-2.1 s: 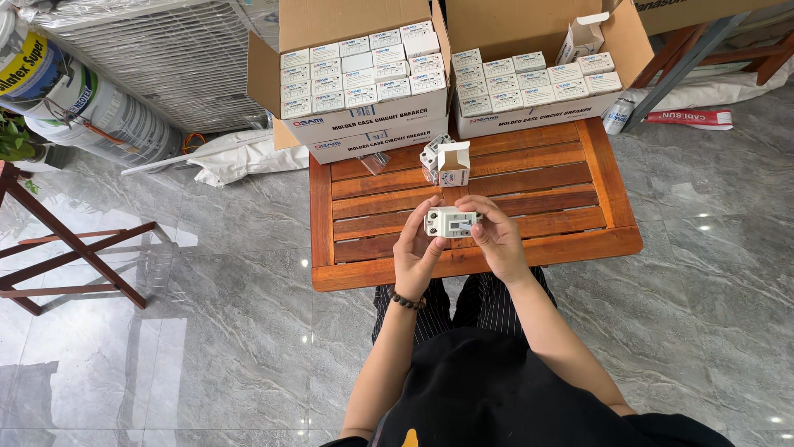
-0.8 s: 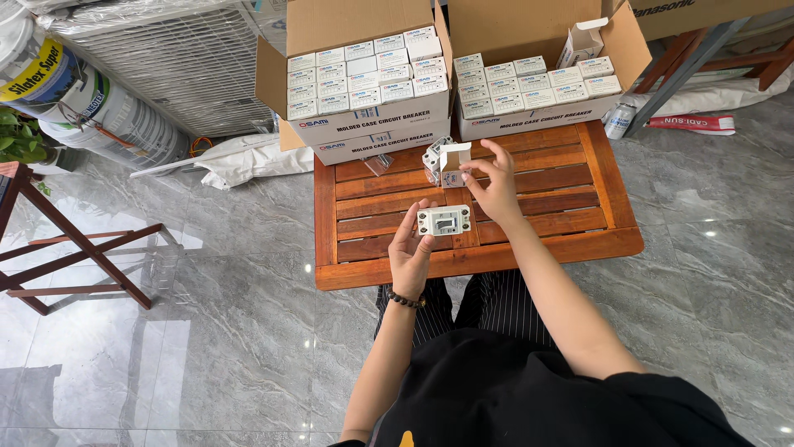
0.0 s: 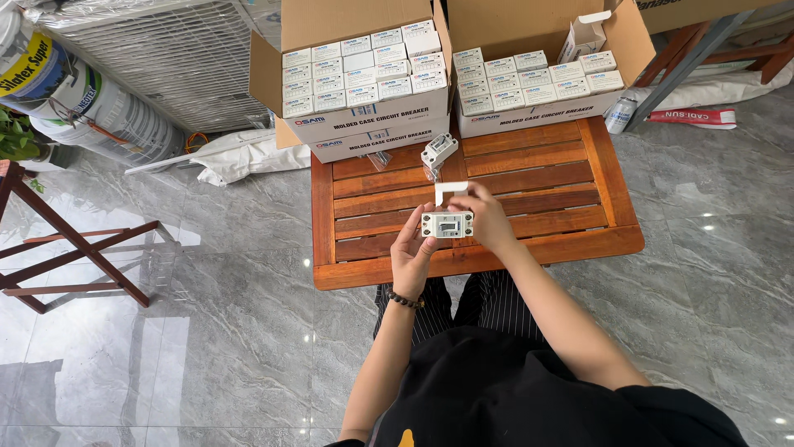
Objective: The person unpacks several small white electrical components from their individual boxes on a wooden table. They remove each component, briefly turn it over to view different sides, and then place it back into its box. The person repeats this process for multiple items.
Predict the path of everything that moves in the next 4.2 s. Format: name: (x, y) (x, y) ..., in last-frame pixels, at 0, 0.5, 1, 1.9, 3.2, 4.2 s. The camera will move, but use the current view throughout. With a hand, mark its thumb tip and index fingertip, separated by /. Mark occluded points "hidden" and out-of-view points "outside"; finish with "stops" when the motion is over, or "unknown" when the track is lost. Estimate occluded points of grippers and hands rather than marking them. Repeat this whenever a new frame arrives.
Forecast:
white circuit breaker: (447, 225) (445, 218) (434, 212) (446, 210) (447, 216) (444, 218)
small white cardboard box: (450, 196) (448, 216) (450, 221) stops
left hand: (434, 236)/(419, 206) (434, 228)/(421, 201) (431, 222)/(425, 193) (445, 221)/(444, 203) (447, 224)/(442, 218) (425, 225)/(429, 211)
right hand: (461, 209)/(446, 201) (456, 229)/(458, 208) (457, 219)/(461, 207) (453, 230)/(453, 199) (460, 231)/(460, 215) (465, 219)/(463, 216)

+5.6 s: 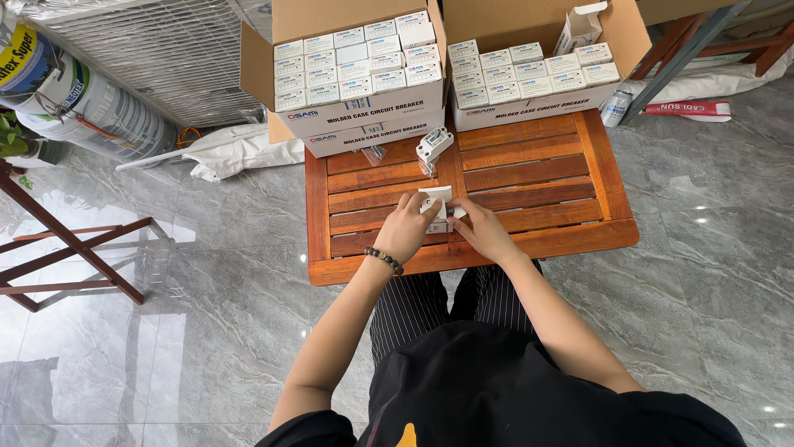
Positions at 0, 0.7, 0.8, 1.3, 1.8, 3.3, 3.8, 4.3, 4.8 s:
small clear bag of screws: (375, 154) (375, 154) (375, 154) (376, 155) (422, 194) (464, 207) (466, 197) (452, 213) (440, 212)
left hand: (426, 220)/(436, 206) (425, 215)/(427, 204) (387, 184)/(394, 180) (381, 166)/(376, 160) (414, 201)/(414, 195) (463, 214)/(462, 215) (459, 214)/(466, 215) (442, 217)/(440, 207) (431, 216)/(429, 211)
right hand: (450, 218)/(447, 203) (446, 225)/(443, 209) (448, 225)/(443, 206) (446, 232)/(443, 208) (453, 209)/(450, 195) (466, 212)/(469, 214) (471, 210)/(478, 197) (461, 220)/(467, 195) (453, 219)/(457, 213)

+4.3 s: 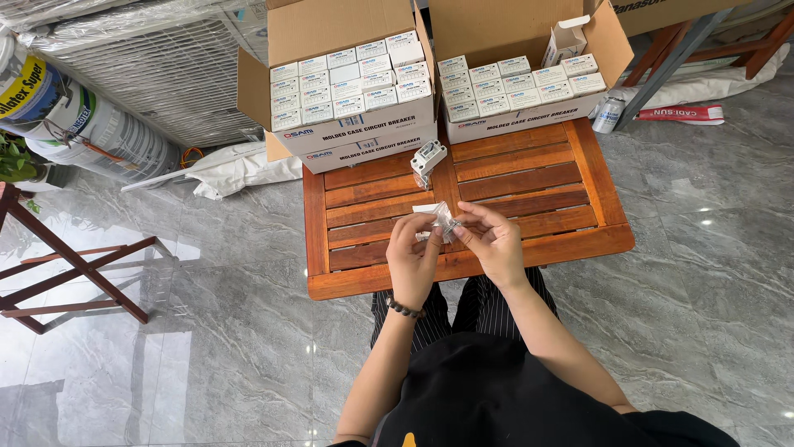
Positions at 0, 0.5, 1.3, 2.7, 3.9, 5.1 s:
small white cardboard box: (427, 216) (427, 216) (430, 219) (428, 229) (431, 229) (502, 31)
left hand: (436, 226)/(434, 217) (426, 225)/(424, 221) (444, 238)/(440, 239) (419, 237)/(421, 230) (429, 241)/(425, 235) (415, 217)/(395, 196)
right hand: (455, 229)/(460, 204) (448, 228)/(451, 222) (451, 229)/(446, 219) (446, 228)/(440, 218) (435, 244)/(437, 235) (515, 44)/(505, 12)

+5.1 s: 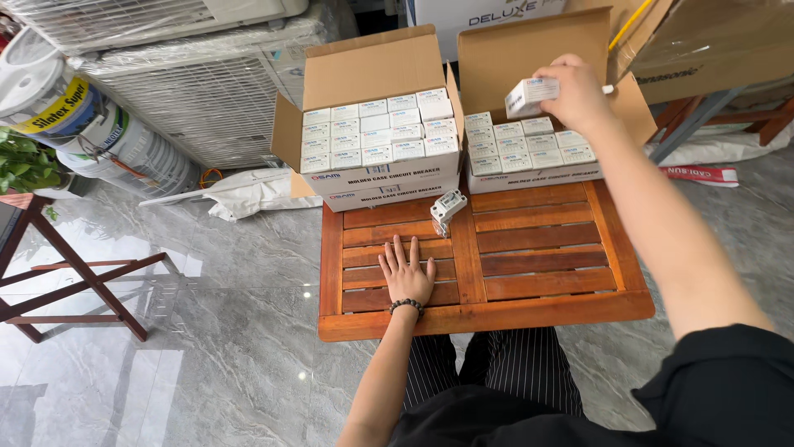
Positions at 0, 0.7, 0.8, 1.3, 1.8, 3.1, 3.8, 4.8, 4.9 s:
small white cardboard box: (531, 96) (502, 111) (498, 120) stops
small white cardboard box: (586, 106) (586, 106) (586, 106) (586, 106) (593, 99) (482, 253) (475, 263) (468, 263) (468, 263)
white circuit breaker: (448, 205) (448, 205) (448, 205) (448, 205) (448, 205) (448, 205) (446, 207) (415, 271) (425, 280)
left hand: (432, 259)/(414, 236) (429, 260)/(413, 238) (428, 260)/(411, 238) (429, 261)/(412, 239) (429, 260)/(413, 238) (428, 260)/(413, 242) (437, 226)/(429, 204) (420, 282)/(402, 264) (430, 294)/(409, 271)
right hand: (542, 106)/(533, 77) (513, 116)/(507, 109) (505, 125)/(505, 120) (533, 114)/(545, 105) (564, 117)/(571, 112) (452, 271)/(459, 237) (468, 292)/(483, 262) (485, 288)/(508, 262) (477, 293)/(499, 260)

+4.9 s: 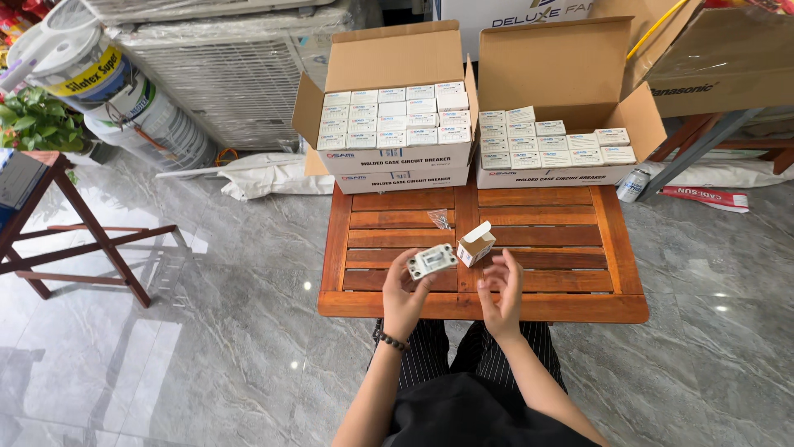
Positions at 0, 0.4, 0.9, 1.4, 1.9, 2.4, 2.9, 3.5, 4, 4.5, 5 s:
white circuit breaker: (432, 261) (467, 281) (476, 284) (473, 287) (489, 290) (488, 294) (481, 291) stops
left hand: (435, 277)/(417, 253) (465, 297)/(451, 266) (489, 289)/(471, 261) (459, 286)/(462, 258) (476, 305)/(476, 270) (478, 306)/(476, 271) (475, 308)/(462, 276) (464, 283)/(462, 283) (476, 303)/(471, 268) (464, 304)/(459, 265) (478, 311)/(457, 260)
right hand: (480, 281)/(504, 251) (470, 298)/(482, 257) (474, 294)/(488, 267) (471, 299)/(486, 270) (470, 308)/(492, 260) (502, 285)/(487, 275) (499, 291)/(498, 277) (481, 299)/(491, 282) (510, 291)/(503, 272) (501, 309)/(506, 271) (493, 307)/(509, 276)

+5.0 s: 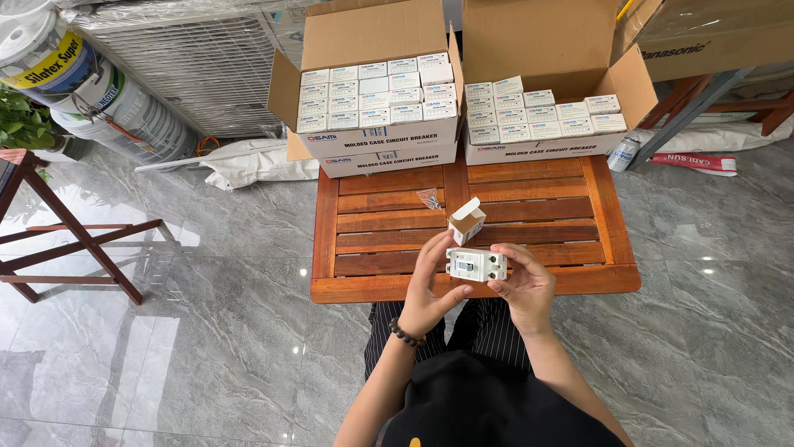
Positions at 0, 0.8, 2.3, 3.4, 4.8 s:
left hand: (473, 287)/(449, 236) (471, 281)/(465, 252) (462, 275)/(453, 245) (476, 294)/(468, 247) (470, 278)/(464, 251)
right hand: (488, 282)/(502, 250) (466, 293)/(485, 244) (488, 274)/(514, 239) (481, 263)/(505, 238) (490, 258)/(485, 246)

